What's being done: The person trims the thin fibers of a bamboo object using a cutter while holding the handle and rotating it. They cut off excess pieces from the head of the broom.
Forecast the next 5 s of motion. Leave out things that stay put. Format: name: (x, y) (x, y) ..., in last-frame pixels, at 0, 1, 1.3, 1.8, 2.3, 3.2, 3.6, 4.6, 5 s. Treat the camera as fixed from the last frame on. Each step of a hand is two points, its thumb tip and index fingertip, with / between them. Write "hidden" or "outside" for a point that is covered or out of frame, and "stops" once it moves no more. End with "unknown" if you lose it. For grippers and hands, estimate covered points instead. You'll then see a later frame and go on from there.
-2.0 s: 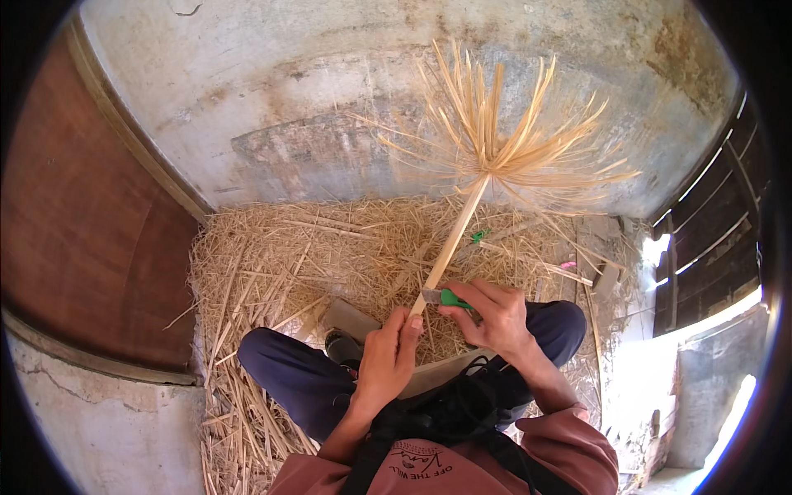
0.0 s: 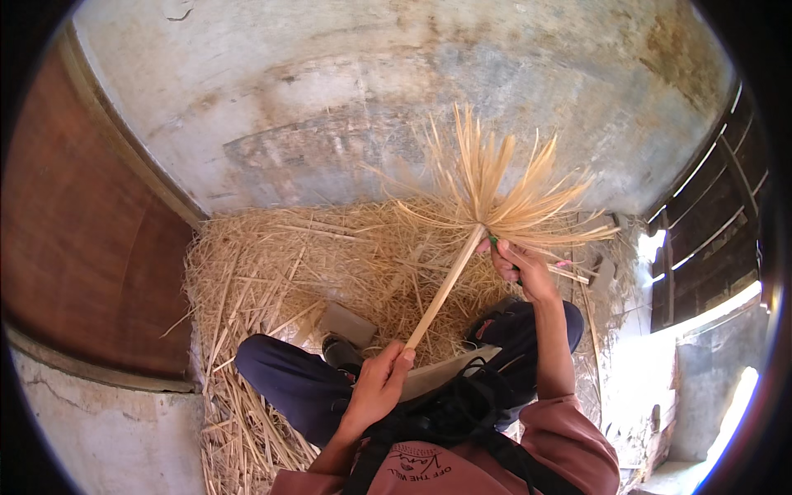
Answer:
bamboo broom with frayed head: (465, 254) (459, 227) (457, 226) (455, 226) (461, 256) (470, 228) (464, 225) (460, 234) (467, 229)
green utility cutter: (497, 245) (448, 303) (449, 297) (450, 293) (498, 246) (450, 310) (449, 303) (470, 277) (453, 301)
left hand: (408, 352)/(403, 367) (415, 329)/(409, 337) (413, 330)/(410, 336) (410, 334)/(404, 344) (413, 352)/(406, 360) (422, 332)/(418, 337) (417, 331)/(410, 332) (414, 339)/(418, 336) (417, 334)/(421, 320)
right hand: (496, 241)/(481, 247) (436, 314)/(446, 294) (438, 308)/(447, 289) (440, 303)/(448, 285) (487, 247)/(490, 235) (440, 319)/(452, 301) (439, 311)/(452, 294) (458, 284)/(463, 276) (440, 311)/(451, 295)

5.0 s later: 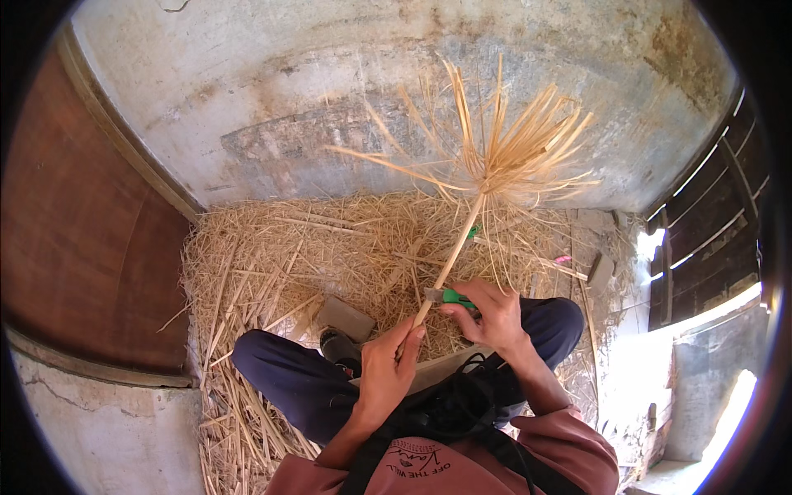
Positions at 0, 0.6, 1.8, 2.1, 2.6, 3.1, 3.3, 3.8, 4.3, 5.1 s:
bamboo broom with frayed head: (469, 224) (462, 246) (469, 228) (471, 244) (475, 245) (467, 244) (471, 230) (468, 226) (454, 231) (461, 247)
green utility cutter: (454, 297) (503, 233) (469, 287) (498, 248) (511, 230) (494, 251) (460, 294) (455, 297) (461, 272) (484, 245)
left hand: (418, 330)/(421, 316) (415, 343)/(418, 331) (417, 334)/(425, 321) (420, 343)/(424, 326) (423, 349)/(427, 338) (410, 339)/(427, 337) (413, 334)/(426, 324) (414, 334)/(413, 319) (407, 338)/(409, 327) (408, 343)/(418, 329)
right hand: (441, 307)/(453, 291) (484, 244)/(489, 237) (452, 296)/(462, 276) (482, 252)/(492, 238) (503, 230)/(508, 213) (479, 255)/(478, 250) (446, 303)/(457, 282) (440, 308)/(453, 289) (448, 277)/(459, 263) (488, 246)/(469, 253)

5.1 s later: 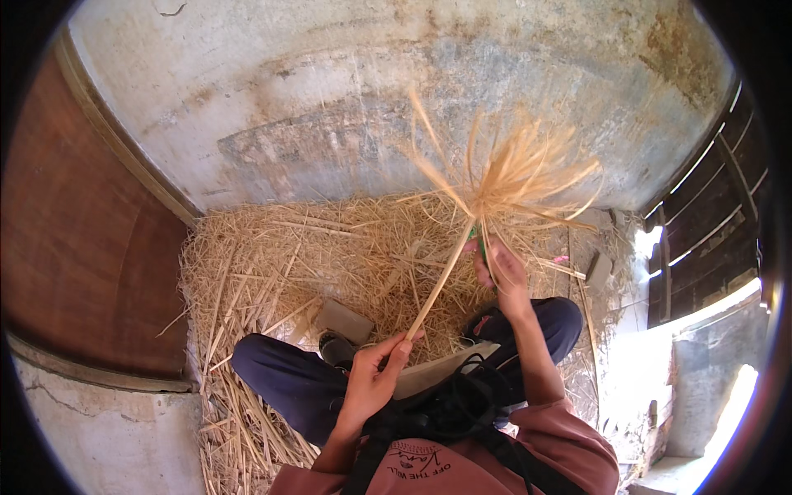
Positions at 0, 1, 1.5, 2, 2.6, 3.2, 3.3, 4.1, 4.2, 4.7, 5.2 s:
bamboo broom with frayed head: (458, 249) (459, 254) (436, 249) (421, 239) (419, 230) (423, 228) (416, 229) (286, 183) (282, 181) (286, 207) (291, 250)
green utility cutter: (481, 246) (494, 244) (490, 250) (512, 270) (477, 266) (497, 252) (505, 254) (496, 278) (463, 296) (445, 311) (466, 302)
left hand: (407, 345)/(417, 331) (412, 345)/(412, 331) (398, 330)/(409, 327) (395, 317)/(400, 311) (387, 320)/(387, 312) (385, 321)/(382, 314) (381, 319)/(378, 312) (303, 241)/(321, 249) (308, 232)/(328, 238) (299, 220)/(323, 214) (228, 203)/(238, 192)
right hand: (485, 247)/(466, 254) (478, 256)/(486, 239) (474, 252)/(475, 239) (494, 271)/(493, 251) (479, 267)/(471, 227) (495, 255)/(490, 230) (502, 256)/(497, 234) (477, 278)/(481, 261) (440, 303)/(443, 274) (426, 318)/(428, 304) (453, 311)/(452, 302)

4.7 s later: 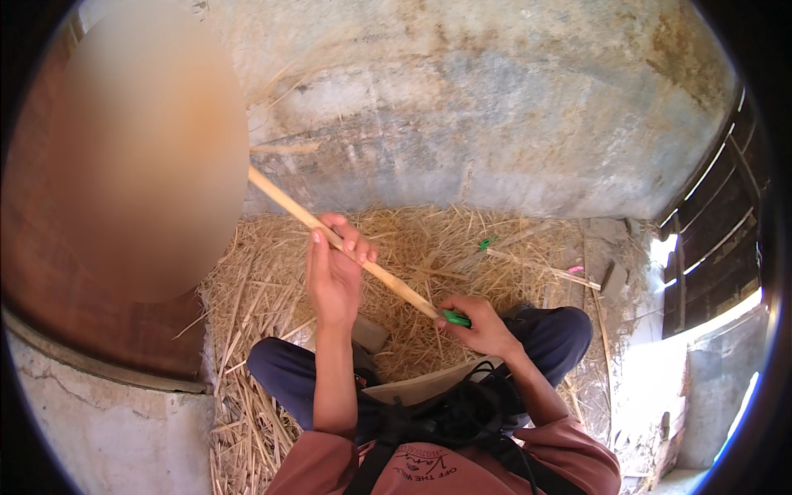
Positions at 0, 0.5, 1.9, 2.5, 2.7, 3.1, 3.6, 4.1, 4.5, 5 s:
bamboo broom with frayed head: (303, 217) (308, 256) (343, 265) (374, 265) (390, 266) (448, 244) (393, 296) (494, 174) (506, 220) (473, 249)
green utility cutter: (455, 318) (478, 310) (547, 281) (582, 277) (580, 283) (607, 285) (575, 309) (617, 294) (605, 287) (596, 290)
left hand: (316, 228)/(338, 223) (249, 211)/(258, 201) (232, 227)/(225, 207) (247, 231)/(244, 214) (255, 224)/(261, 211) (246, 243)/(234, 239) (385, 285)/(382, 256) (348, 277)/(336, 249) (355, 262)/(350, 234) (452, 276)/(461, 243)
right hand: (437, 325)/(439, 312) (464, 319)/(465, 310) (529, 288)/(533, 281) (562, 284)/(565, 279) (559, 294)/(568, 288) (584, 301)/(593, 292) (553, 324)/(561, 313) (590, 297)/(597, 291) (584, 292)/(594, 282) (573, 298)/(583, 283)

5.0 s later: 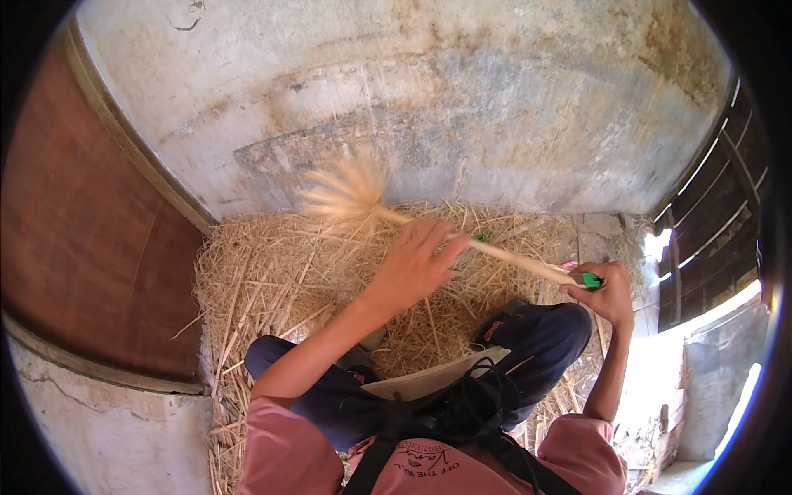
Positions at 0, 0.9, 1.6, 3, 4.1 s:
bamboo broom with frayed head: (468, 243) (432, 265) (479, 155) (397, 267) (344, 250)
green utility cutter: (590, 281) (627, 262) (608, 269) (597, 312) (564, 274)
left hand: (448, 269)/(456, 236) (329, 266)/(343, 242) (351, 283)/(351, 266) (316, 227)/(302, 189) (188, 195)/(210, 203)
right hand: (568, 289)/(577, 275) (598, 292)/(601, 274) (590, 267)/(583, 274) (578, 323)/(572, 326) (549, 279)/(551, 266)

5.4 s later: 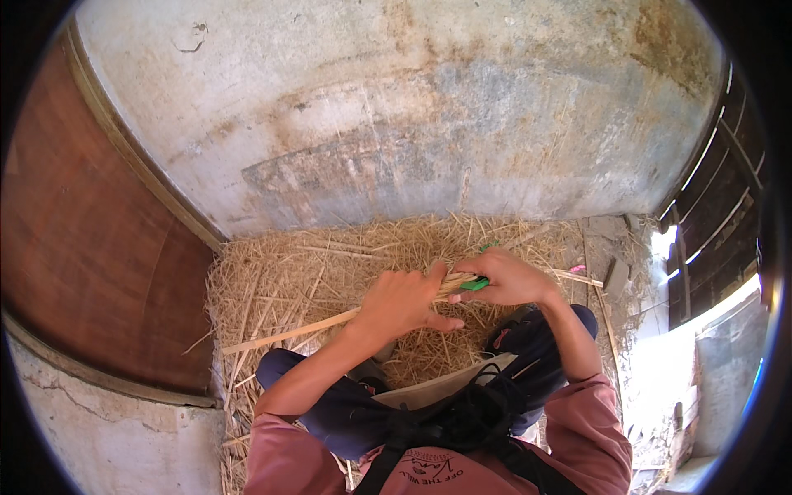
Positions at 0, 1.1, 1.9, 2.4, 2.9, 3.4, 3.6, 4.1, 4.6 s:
bamboo broom with frayed head: (350, 316) (380, 329) (425, 320) (441, 312) (424, 303) (441, 310) (448, 306) (435, 303) (413, 295)
green utility cutter: (474, 285) (492, 303) (459, 297) (473, 291) (523, 253) (473, 285) (480, 283) (492, 277) (463, 311)
left hand: (460, 318)/(428, 277) (430, 301)/(399, 330) (446, 332)/(428, 319) (436, 320)/(434, 301) (453, 317)/(425, 302) (462, 325)/(443, 295) (454, 315)/(448, 299) (441, 307)/(436, 320) (431, 293)/(423, 288)
right hand: (453, 303)/(454, 280) (459, 304)/(449, 256) (449, 311)/(439, 299) (460, 305)/(444, 292) (479, 266)/(480, 232) (448, 314)/(435, 295) (451, 312)/(439, 299) (459, 291)/(456, 289) (438, 308)/(428, 321)

